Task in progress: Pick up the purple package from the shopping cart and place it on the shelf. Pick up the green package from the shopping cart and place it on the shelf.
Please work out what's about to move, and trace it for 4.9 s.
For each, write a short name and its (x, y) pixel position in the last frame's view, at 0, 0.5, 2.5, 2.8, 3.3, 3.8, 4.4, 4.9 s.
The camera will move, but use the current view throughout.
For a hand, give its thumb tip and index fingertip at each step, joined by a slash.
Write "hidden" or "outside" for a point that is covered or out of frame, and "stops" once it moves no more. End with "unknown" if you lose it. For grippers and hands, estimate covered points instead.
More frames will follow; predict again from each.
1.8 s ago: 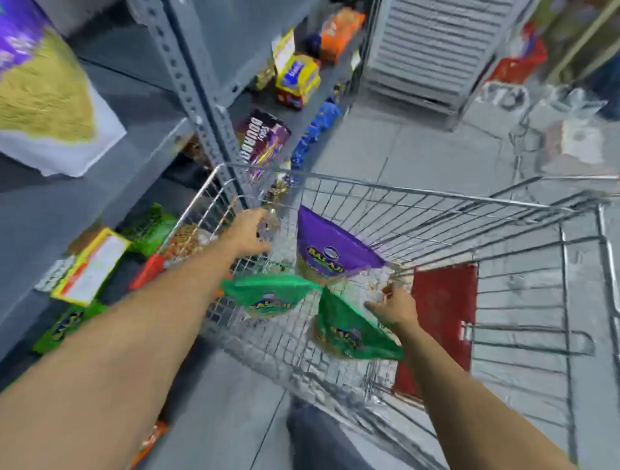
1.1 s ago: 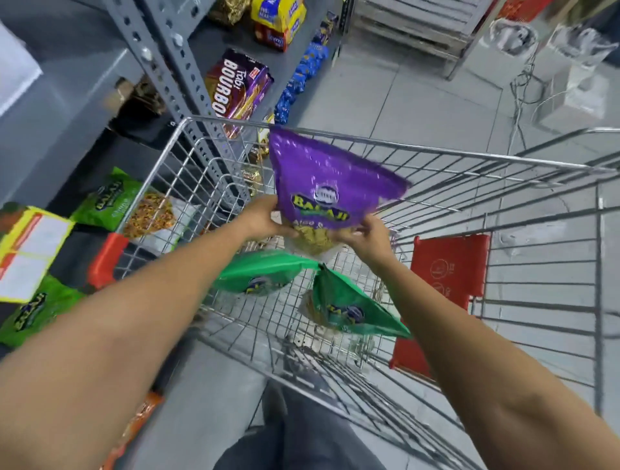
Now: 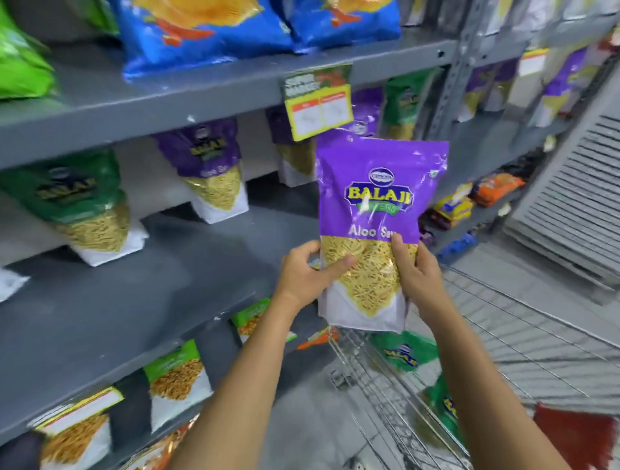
purple Balaji Aloo Sev package: (373, 233) (259, 187) hidden (245, 189) stops
green Balaji Ratlami Sev package: (402, 351) (402, 351) (419, 333) (452, 277) (388, 258) (131, 251) (84, 245) (84, 245)
left hand: (355, 260)/(345, 252) (262, 230)/(244, 214) (396, 344)/(396, 330) (430, 292)/(416, 302) (356, 297)/(336, 302) (120, 301)/(112, 281) (119, 317)/(102, 337) (394, 331)/(381, 334)
right hand: (390, 238)/(382, 245) (272, 199)/(279, 190) (407, 361)/(416, 351) (447, 309)/(449, 314) (390, 305)/(394, 312) (143, 295)/(165, 265) (179, 277)/(193, 283) (440, 374)/(434, 388)

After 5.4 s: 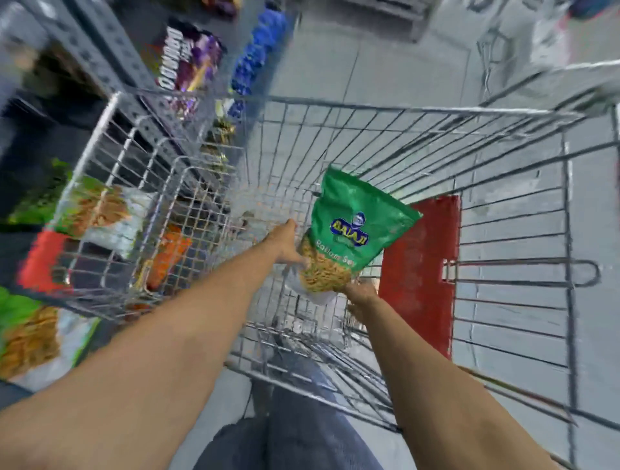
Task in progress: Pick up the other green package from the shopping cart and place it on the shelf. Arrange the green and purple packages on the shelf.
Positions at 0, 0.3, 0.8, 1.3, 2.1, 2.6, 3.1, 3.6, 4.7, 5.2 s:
green Balaji Ratlami Sev package: (347, 235) (343, 227) (241, 198) hidden hidden hidden hidden hidden hidden hidden
left hand: (311, 267)/(292, 229) (311, 275)/(306, 235) (218, 294)/(194, 242) outside unknown
right hand: (335, 288)/(343, 282) (323, 289)/(340, 267) (269, 290)/(272, 259) unknown

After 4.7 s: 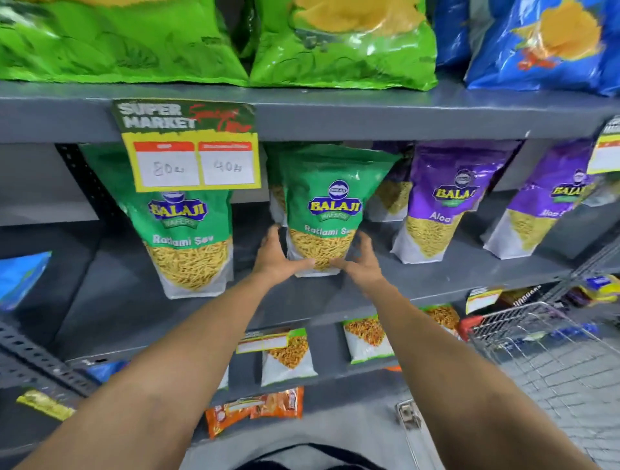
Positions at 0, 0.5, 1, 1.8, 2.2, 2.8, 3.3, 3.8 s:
purple Balaji Aloo Sev package: (446, 202) (446, 202) (446, 202) (433, 203) (434, 210) (429, 211) stops
left hand: (315, 262)/(282, 231) (325, 272)/(299, 242) (323, 282)/(295, 263) (425, 255)/(395, 230) (440, 258)/(408, 236) (429, 268)/(411, 244) (433, 273)/(401, 258) (423, 271)/(402, 269)
right hand: (327, 261)/(352, 235) (331, 267)/(339, 241) (333, 271)/(340, 247) (439, 259)/(455, 230) (440, 265)/(445, 247) (446, 265)/(447, 248) (444, 265)/(445, 249) (451, 264)/(453, 250)

